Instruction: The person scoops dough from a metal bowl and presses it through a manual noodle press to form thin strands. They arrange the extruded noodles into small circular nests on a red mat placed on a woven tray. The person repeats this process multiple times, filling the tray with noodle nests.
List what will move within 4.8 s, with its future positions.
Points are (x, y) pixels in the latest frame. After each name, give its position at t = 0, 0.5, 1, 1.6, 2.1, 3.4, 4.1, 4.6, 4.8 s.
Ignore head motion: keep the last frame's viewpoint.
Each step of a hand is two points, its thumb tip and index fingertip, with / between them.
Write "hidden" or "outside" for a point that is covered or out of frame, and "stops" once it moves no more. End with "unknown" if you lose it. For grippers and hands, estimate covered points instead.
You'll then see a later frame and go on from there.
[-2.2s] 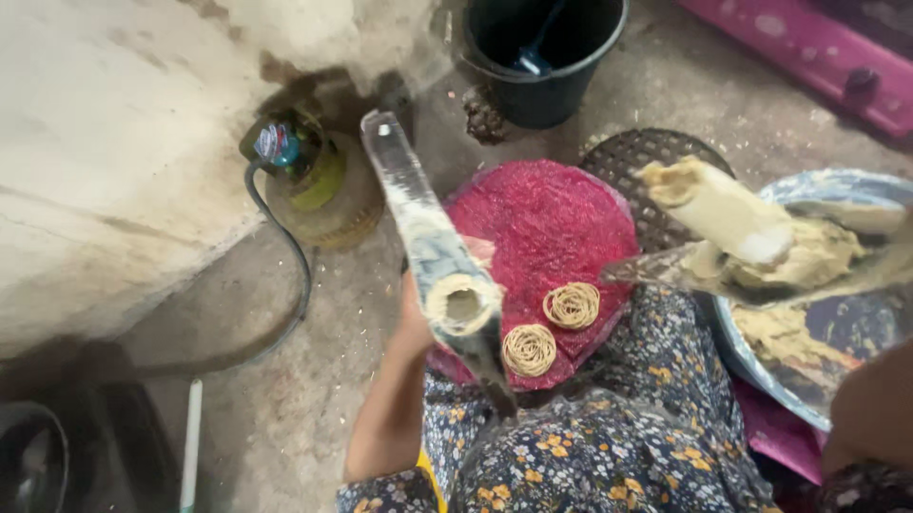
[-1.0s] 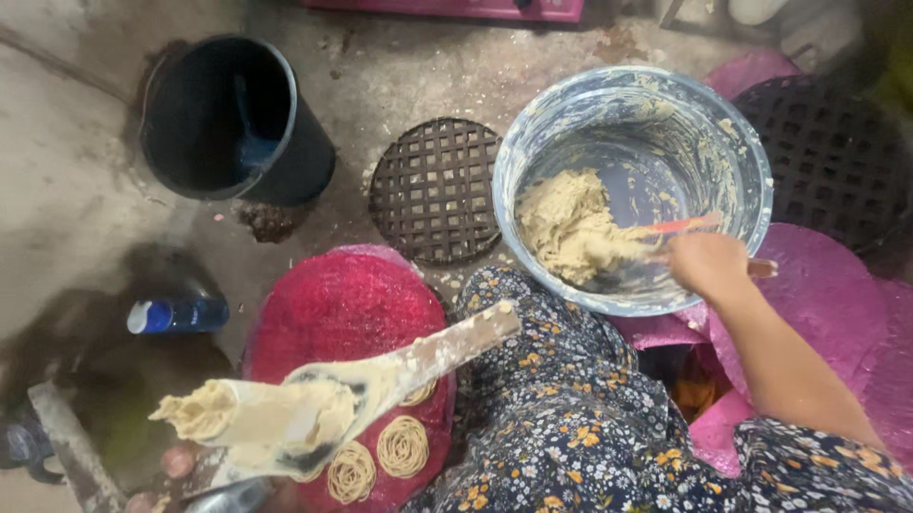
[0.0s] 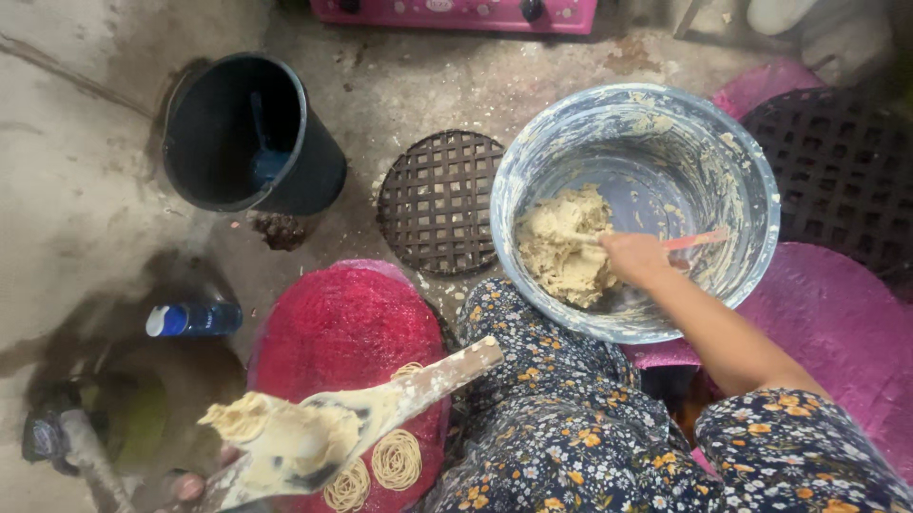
metal noodle press barrel with handles: (107, 482) (295, 400) (465, 297) (455, 264) (438, 260) (418, 258) (419, 266) (444, 268) (441, 265)
noodle press plunger with handles: (317, 436) (419, 372) (504, 331) (484, 336) (480, 330) (476, 291) (471, 294) (465, 330) (470, 332)
wooden-handled dough spatula: (606, 239) (653, 231) (587, 196) (504, 265) (546, 218) (528, 175) (540, 199) (516, 214) (548, 222)
left hand: (196, 509)/(169, 460) (341, 382)/(322, 340) (474, 299)/(464, 266) (454, 260)/(439, 240) (445, 252)/(427, 229) (428, 253)/(416, 236) (427, 257)/(414, 239) (450, 273)/(429, 243) (444, 263)/(428, 240)
right hand: (616, 260)/(608, 252) (665, 242)/(653, 231) (633, 201)/(585, 156) (542, 255)/(498, 257) (613, 229)/(601, 189) (550, 209)/(551, 174) (580, 231)/(576, 202) (529, 245)/(548, 207) (476, 262)/(444, 266)

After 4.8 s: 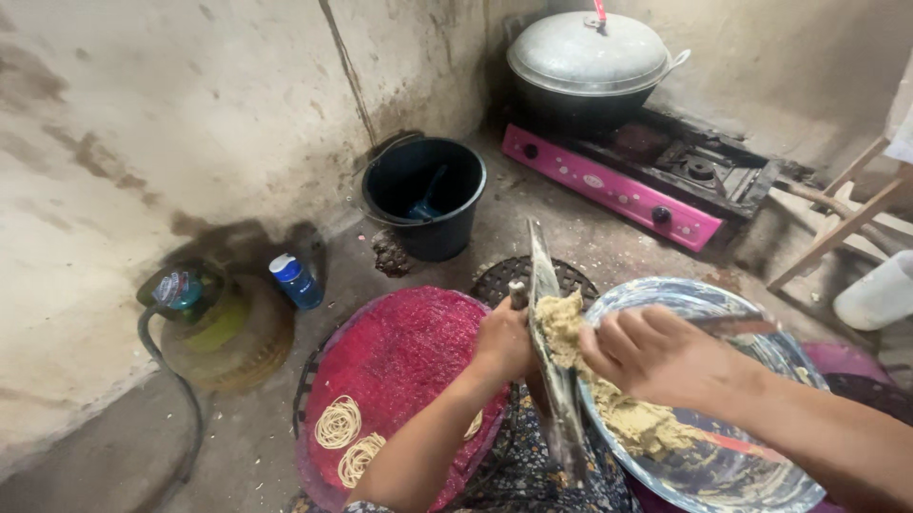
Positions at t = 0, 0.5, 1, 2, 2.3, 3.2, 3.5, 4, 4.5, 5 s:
metal noodle press barrel with handles: (548, 333) (537, 323) (535, 324) (519, 335) (485, 327) outside outside outside outside (161, 466)
noodle press plunger with handles: (542, 399) (576, 371) (578, 362) (555, 392) (545, 391) outside outside outside (297, 479) (323, 417)
wooden-handled dough spatula: (671, 326) (594, 325) (613, 322) (631, 331) (651, 411) (685, 471) stops
left hand: (553, 332)/(548, 310) (547, 319)/(541, 305) (540, 320)/(535, 308) (528, 340)/(526, 314) (497, 321)/(506, 310) outside outside outside outside/(139, 510) (208, 456)/(195, 428)
right hand: (611, 322)/(587, 312) (600, 343)/(595, 334) (621, 338)/(627, 326) (640, 349)/(650, 332) (664, 412)/(665, 394) (486, 494)/(483, 486) (449, 485)/(448, 477) (557, 452)/(560, 444) (636, 371)/(642, 360) (647, 352)/(650, 345)

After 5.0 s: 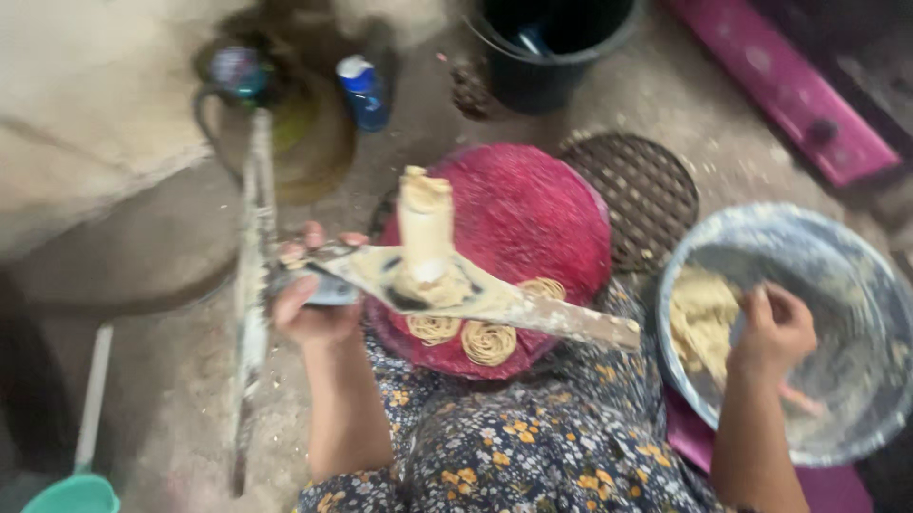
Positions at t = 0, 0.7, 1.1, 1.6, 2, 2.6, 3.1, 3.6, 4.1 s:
metal noodle press barrel with handles: (265, 285) (365, 290) (457, 248) (474, 262) (494, 251) (509, 239) (498, 247) (484, 251) (520, 239)
noodle press plunger with handles: (425, 276) (561, 272) (592, 235) (522, 250) (559, 224) (543, 212) (531, 226) (522, 236) (564, 239)
left hand: (309, 286)/(298, 255) (403, 289)/(414, 251) (489, 278)/(482, 220) (500, 286)/(494, 242) (480, 252)/(488, 157) (368, 121)/(422, 89) (375, 121)/(403, 80) (336, 126)/(386, 80) (529, 206)/(543, 205)
right hand: (760, 292)/(766, 285) (616, 323)/(528, 272) (562, 290)/(622, 164) (526, 322)/(533, 250) (604, 286)/(537, 275) (611, 250)/(588, 256) (622, 282)/(600, 283) (615, 305)/(600, 301) (625, 313)/(607, 286)

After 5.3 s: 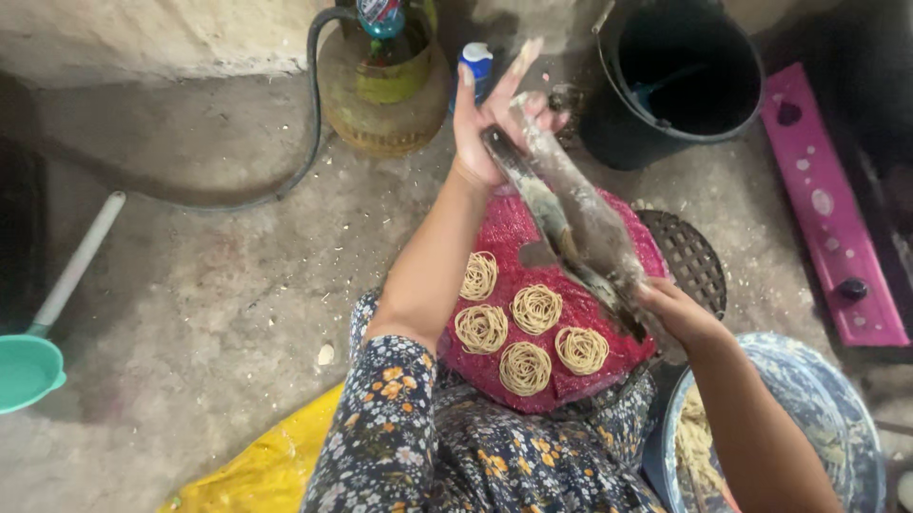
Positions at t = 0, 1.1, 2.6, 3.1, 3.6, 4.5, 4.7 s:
metal noodle press barrel with handles: (556, 239) (534, 238) (547, 209) (509, 193) (524, 195) (531, 204) (536, 195)
noodle press plunger with handles: (591, 231) (566, 237) (576, 203) (530, 187) (544, 189) (553, 195) (558, 189)
left hand: (457, 63)/(537, 41) (415, 61)/(493, 32) (431, 37)/(510, 12) (397, 47)/(456, 23) (400, 43)/(459, 25) (442, 71)/(512, 73) (535, 171)/(553, 169)
right hand: (637, 286)/(622, 282) (612, 307)/(604, 297) (627, 260)/(597, 275) (582, 221)/(574, 252) (603, 235)/(596, 249) (603, 251)/(590, 250) (601, 247)/(587, 242)

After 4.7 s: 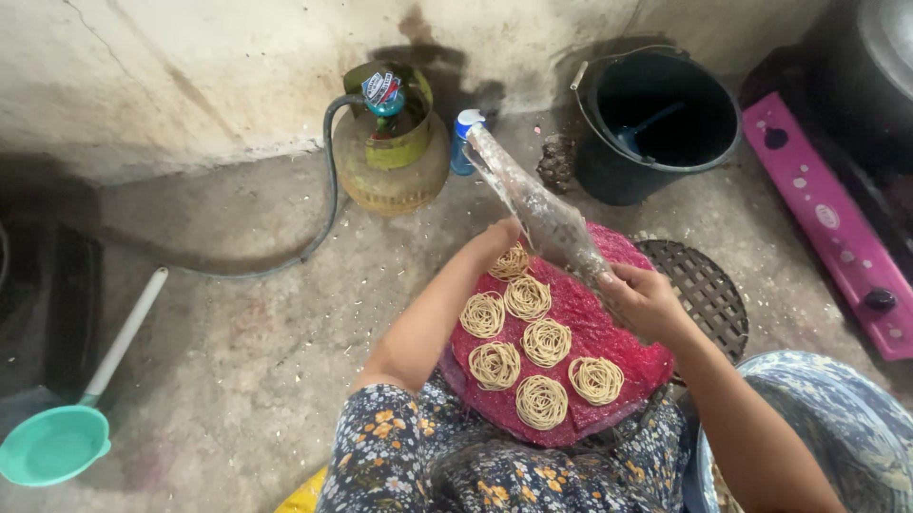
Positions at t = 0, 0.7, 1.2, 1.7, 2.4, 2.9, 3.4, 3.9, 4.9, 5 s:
metal noodle press barrel with handles: (536, 235) (585, 234) (573, 256) (682, 316) (608, 390) (565, 323) (540, 301) (562, 315) (735, 420) (734, 426)
noodle press plunger with handles: (556, 228) (609, 232) (601, 239) (651, 446) (779, 460) (652, 364) (617, 354) (641, 367) (733, 475) (750, 464)
wooden-handled dough spatula: hidden hidden hidden hidden outside outside (800, 508) (744, 498) outside outside
left hand: (534, 214)/(551, 211) (521, 256)/(507, 221) (606, 273)/(603, 246) (641, 393)/(634, 361) (670, 390)/(676, 372) (575, 359)/(577, 319) (550, 327)/(545, 309) (571, 349)/(577, 318) (760, 431)/(766, 400) (745, 430)/(752, 403)
right hand: (604, 278)/(591, 275) (644, 292)/(627, 292) (635, 324)/(609, 317) (669, 458)/(690, 434) outside outside outside/(800, 507) outside/(740, 490) outside outside

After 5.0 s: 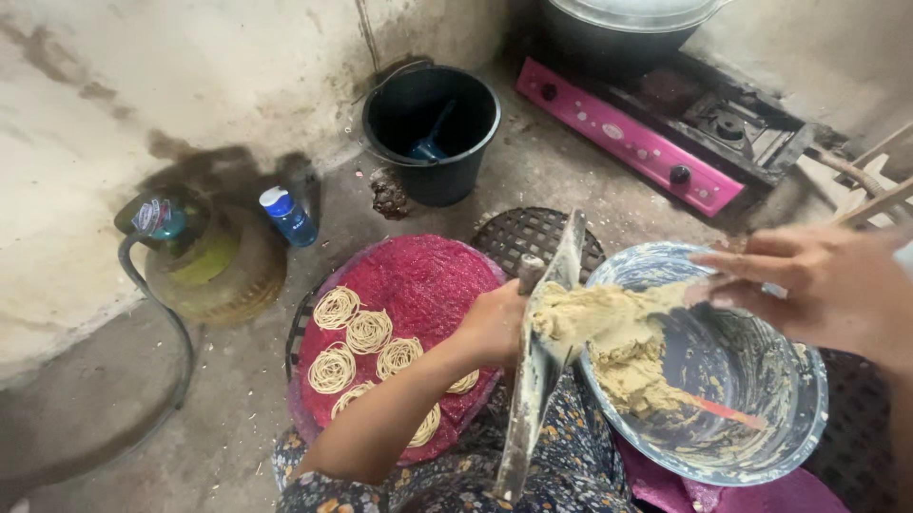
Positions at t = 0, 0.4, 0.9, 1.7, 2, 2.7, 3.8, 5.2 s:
metal noodle press barrel with handles: (539, 339) (536, 314) (526, 296) (515, 301) (485, 285) (540, 302) (507, 294) (454, 251)
noodle press plunger with handles: (564, 363) (524, 377) (519, 354) (531, 342) (536, 337) (531, 365) (535, 311) (508, 318)
wooden-handled dough spatula: (685, 294) (601, 304) (652, 302) (626, 301) (593, 269) (654, 292) (605, 266) (549, 317)
left hand: (545, 337)/(545, 312) (535, 316)/(527, 287) (526, 299)/(525, 276) (507, 301)/(509, 273) (503, 295)/(505, 266) (532, 306)/(527, 276) (504, 295)/(498, 283) (476, 276)/(469, 268)
right hand: (711, 301)/(686, 265) (599, 311)/(581, 287) (720, 333)/(680, 292) (669, 318)/(636, 283) (616, 299)/(627, 273) (665, 311)/(657, 276) (631, 284)/(622, 250) (560, 326)/(566, 304)

